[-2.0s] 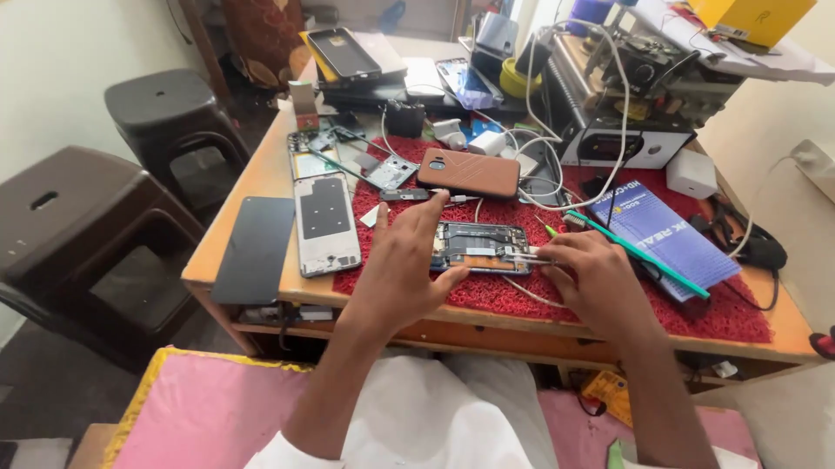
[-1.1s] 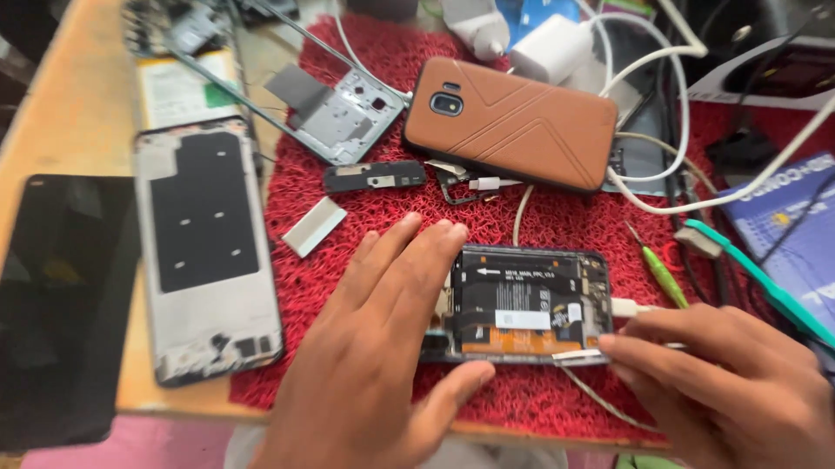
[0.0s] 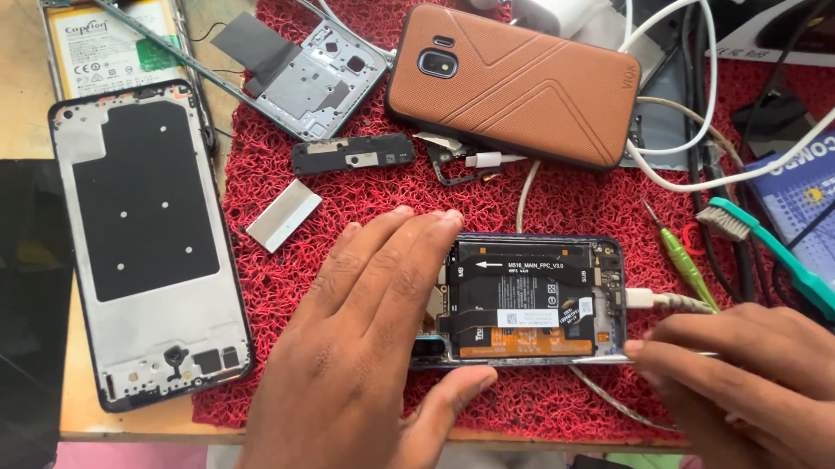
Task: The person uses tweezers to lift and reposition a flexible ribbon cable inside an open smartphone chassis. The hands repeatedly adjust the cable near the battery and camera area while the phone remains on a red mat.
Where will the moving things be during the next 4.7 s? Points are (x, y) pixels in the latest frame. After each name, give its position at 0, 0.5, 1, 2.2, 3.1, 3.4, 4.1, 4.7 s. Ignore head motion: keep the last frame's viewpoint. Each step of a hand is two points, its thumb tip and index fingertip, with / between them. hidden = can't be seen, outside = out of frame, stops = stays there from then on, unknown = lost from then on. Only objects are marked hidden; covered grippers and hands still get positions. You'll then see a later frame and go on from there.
metal tweezers: (618, 360) (601, 374) (602, 379) (607, 388) (617, 388) (615, 391) (622, 386) (630, 382)
open smartphone with exposed battery: (502, 300) (486, 298) (482, 296) (480, 292) (479, 298) (481, 298) (482, 291) (481, 288)
left hand: (488, 380)/(445, 214) (475, 376)/(424, 211) (470, 375)/(416, 207) (463, 368)/(412, 200) (465, 375)/(414, 203) (467, 374)/(413, 204) (469, 370)/(417, 194) (469, 369)/(416, 192)
right hand: (640, 383)/(629, 354) (621, 402)/(608, 366) (626, 415)/(616, 377) (636, 425)/(632, 389) (625, 422)/(618, 379) (632, 445)/(607, 377) (644, 419)/(628, 373) (654, 396)/(639, 363)

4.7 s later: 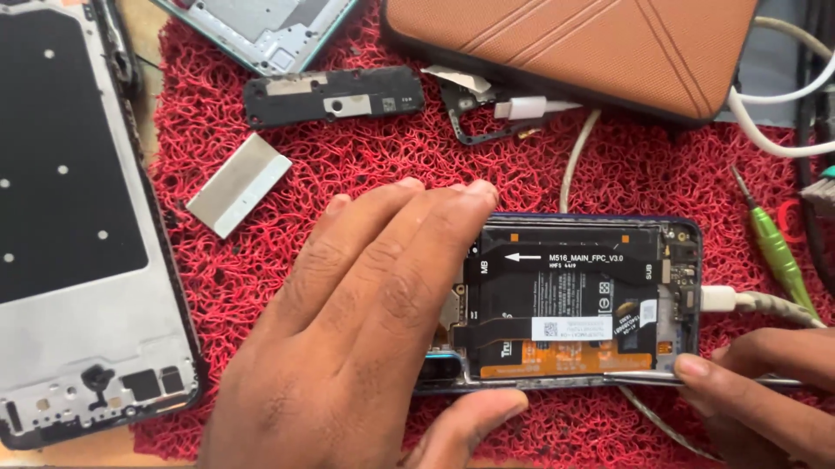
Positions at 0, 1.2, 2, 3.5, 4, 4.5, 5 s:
metal tweezers: (668, 378) (639, 376) (649, 378) (638, 380) (636, 380) (630, 380) (657, 376)
right hand: (692, 392)/(682, 360) (672, 393)/(672, 361) (670, 391)/(672, 372) (659, 400)/(670, 378) (663, 399)/(670, 378) (658, 390)/(665, 370) (659, 401)/(658, 370)

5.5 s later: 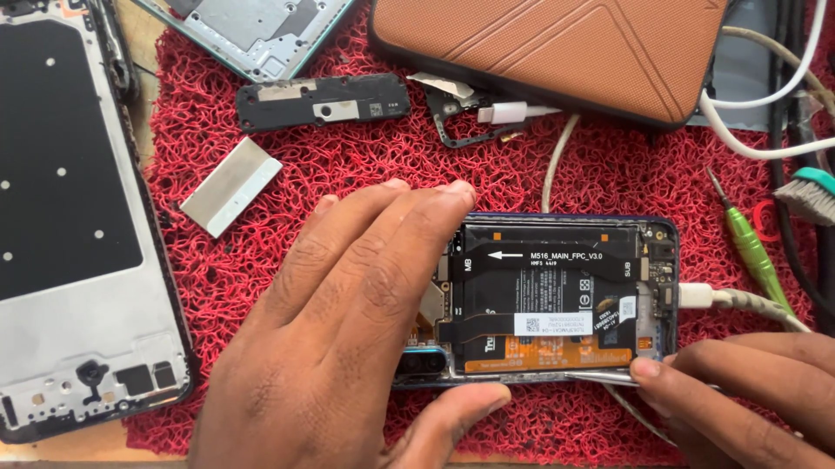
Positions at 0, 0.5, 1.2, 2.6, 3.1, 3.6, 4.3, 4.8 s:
metal tweezers: (624, 378) (627, 380) (626, 386) outside hidden hidden (721, 463) (552, 410)
open smartphone with exposed battery: (518, 298) (520, 298) (518, 300) (535, 318) stops
left hand: (506, 403)/(451, 192) (500, 405)/(447, 194) (500, 406)/(447, 193) outside (538, 443)/(566, 297) outside/(698, 322) (404, 454)/(289, 363) outside/(293, 293)
right hand: (651, 411)/(647, 375) (650, 394)/(647, 364) (638, 404)/(642, 376) (629, 468)/(668, 468) unknown

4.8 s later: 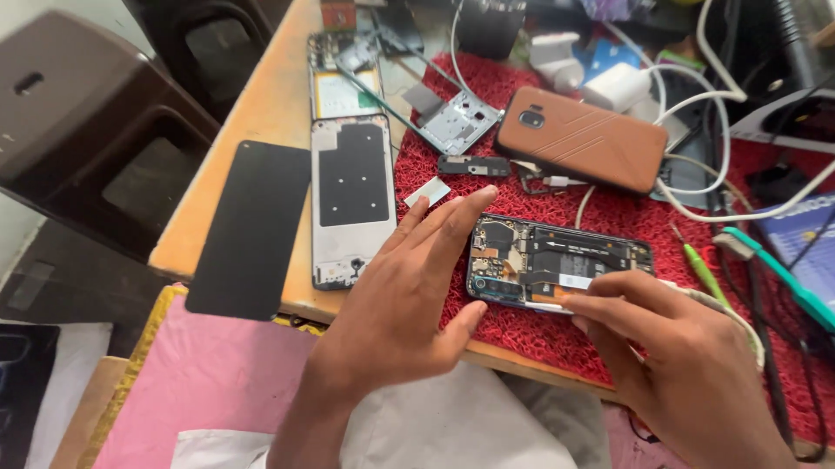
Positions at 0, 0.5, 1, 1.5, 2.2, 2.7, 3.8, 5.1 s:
metal tweezers: (558, 309) (563, 325) (558, 335) (556, 341) (540, 335) (539, 320) (534, 308) (535, 308)
left hand: (480, 312)/(485, 179) (474, 293)/(475, 174) (471, 290)/(478, 179) (469, 284)/(480, 184) (476, 288)/(486, 181) (467, 288)/(469, 171) (458, 284)/(465, 172) (455, 281)/(463, 169)
right hand: (581, 326)/(572, 302) (582, 341)/(563, 308) (584, 357)/(568, 326) (579, 366)/(561, 330) (569, 360)/(554, 326) (566, 331)/(555, 312) (548, 317)/(543, 292) (538, 319)/(545, 293)

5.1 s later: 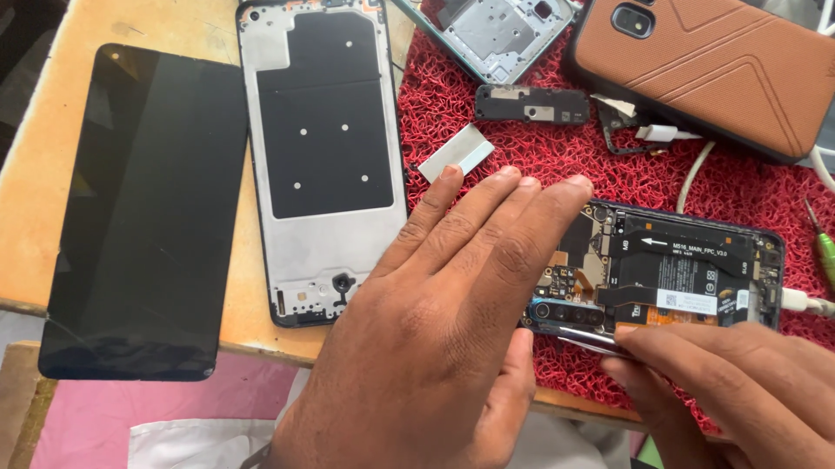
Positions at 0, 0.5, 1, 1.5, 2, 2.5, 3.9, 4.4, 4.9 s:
metal tweezers: (605, 343) (594, 337) (589, 337) (593, 341) (595, 338) (584, 337) (573, 338) (573, 338) (561, 336)
open smartphone with exposed battery: (651, 276) (646, 270) (644, 269) (639, 263) (640, 265) (644, 267) (650, 271) (650, 272) (657, 275)
left hand: (514, 341)/(565, 169) (512, 336)/(563, 167) (515, 330)/(561, 165) (511, 326)/(562, 167) (515, 324)/(562, 167) (513, 332)/(564, 164) (508, 335)/(573, 172) (515, 324)/(582, 180) (521, 326)/(582, 198)
right hand: (607, 356)/(625, 326) (601, 350)/(620, 325) (594, 344)/(617, 325) (601, 345)/(622, 327) (600, 347)/(620, 321) (591, 344)/(613, 320) (583, 346)/(608, 323) (577, 349)/(599, 322) (578, 351)/(595, 325)

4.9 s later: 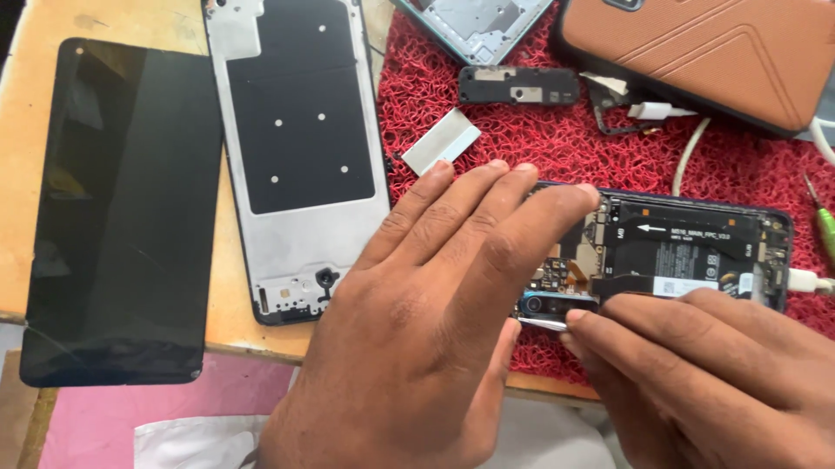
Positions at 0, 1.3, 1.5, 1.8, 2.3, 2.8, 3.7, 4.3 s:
metal tweezers: (557, 326) (577, 336) (571, 333) (574, 337) (572, 338) (569, 340) (575, 345) (568, 343)
open smartphone with exposed battery: (651, 262) (661, 276) (660, 277) (658, 276) (656, 281) (661, 282) (664, 287) (665, 289)
left hand: (514, 318)/(570, 183) (516, 336)/(583, 183) (519, 334)/(581, 178) (521, 339)/(577, 173) (520, 335)/(574, 179) (519, 337)/(573, 184) (522, 343)/(573, 189) (525, 343)/(572, 187)
right hand: (575, 339)/(591, 313) (586, 350)/(606, 322) (590, 348)/(603, 316) (590, 352)/(602, 320) (585, 354)/(595, 323) (590, 352)/(600, 321) (585, 351)/(600, 328) (586, 359)/(595, 331)

